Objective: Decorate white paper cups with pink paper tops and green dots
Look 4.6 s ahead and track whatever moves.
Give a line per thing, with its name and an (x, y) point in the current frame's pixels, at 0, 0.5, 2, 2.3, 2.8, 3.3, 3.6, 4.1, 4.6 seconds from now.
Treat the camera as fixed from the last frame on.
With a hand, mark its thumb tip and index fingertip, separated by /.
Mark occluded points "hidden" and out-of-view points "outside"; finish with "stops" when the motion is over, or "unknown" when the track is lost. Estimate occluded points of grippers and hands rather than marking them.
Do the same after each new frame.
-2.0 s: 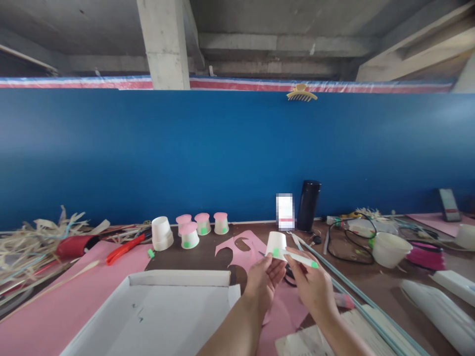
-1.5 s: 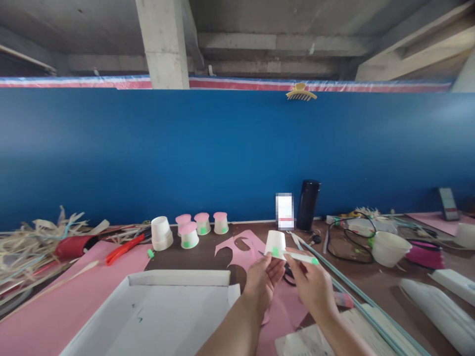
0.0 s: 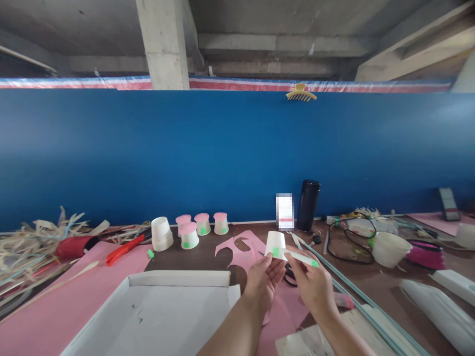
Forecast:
white paper cup with green dot: (276, 245) (274, 244) (275, 244) (273, 243) (269, 234) (268, 239) (268, 238) (272, 238) (278, 241)
white marker with green end: (301, 258) (301, 256) (303, 260) (306, 260) (317, 256) (289, 277) (307, 262) stops
left hand: (270, 252)/(273, 255) (269, 252)/(272, 254) (269, 252)/(270, 253) (267, 252)/(270, 253) (261, 246)/(265, 246) (263, 247)/(267, 248) (262, 247)/(265, 248) (264, 247)/(267, 249) (271, 249)/(275, 252)
right hand: (289, 256)/(285, 253) (288, 256)/(287, 255) (290, 256)/(285, 246) (297, 257)/(293, 245) (305, 251)/(302, 243) (286, 275)/(277, 253) (297, 253)/(294, 242) (296, 249)/(293, 249) (288, 254)/(291, 252)

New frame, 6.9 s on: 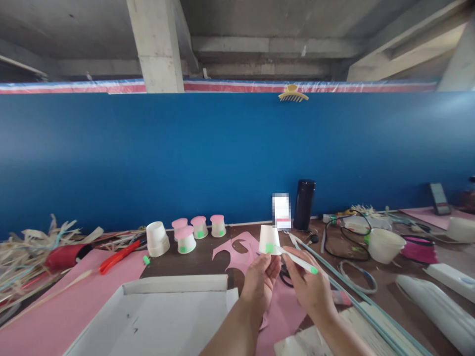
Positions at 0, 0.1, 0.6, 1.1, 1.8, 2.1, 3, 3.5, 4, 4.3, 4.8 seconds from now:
left hand: (270, 253)/(269, 254) (270, 253)/(270, 254) (269, 254)/(269, 255) (269, 254)/(269, 255) (271, 253)/(272, 254) (274, 254)/(275, 254) (278, 254)/(280, 258) (278, 255)/(280, 258) (279, 255)/(280, 259) (274, 253)/(276, 255) (267, 252)/(268, 252)

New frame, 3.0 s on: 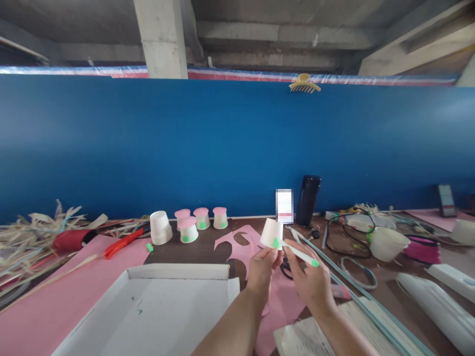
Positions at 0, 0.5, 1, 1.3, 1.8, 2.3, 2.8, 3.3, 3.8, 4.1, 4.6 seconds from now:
left hand: (281, 247)/(282, 251) (280, 248)/(282, 251) (282, 248)/(283, 252) (277, 246)/(278, 248) (270, 245)/(271, 245) (272, 245)/(272, 247) (271, 245)/(272, 245) (273, 246)/(276, 246) (276, 247)/(278, 248) stops

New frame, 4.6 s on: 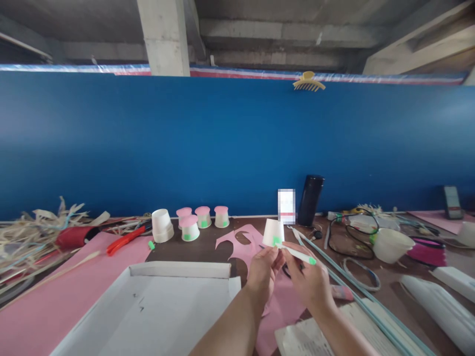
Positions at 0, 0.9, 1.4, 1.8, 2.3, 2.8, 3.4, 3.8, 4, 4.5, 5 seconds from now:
white paper cup with green dot: (274, 233) (271, 234) (276, 235) (268, 231) (274, 231) (299, 246) (290, 250) (280, 248) (274, 246) stops
white marker with green end: (299, 255) (308, 252) (304, 252) (323, 249) (319, 249) (325, 247) (314, 249) (307, 248) (322, 247) (305, 256) (305, 256)
left hand: (280, 247)/(281, 248) (272, 245)/(272, 247) (276, 246)/(277, 248) (268, 243)/(269, 243) (273, 245)/(272, 245) (293, 258)/(293, 261) (274, 243)/(289, 243) (264, 240)/(276, 239) (261, 240)/(265, 239) stops
right hand: (286, 252)/(282, 245) (296, 249)/(293, 241) (291, 248)/(288, 242) (309, 243)/(307, 235) (307, 240)/(305, 239) (309, 235)/(305, 235) (300, 236)/(294, 232) (298, 237)/(295, 232) (311, 240)/(306, 231) (293, 251)/(287, 242) (292, 252)/(288, 242)

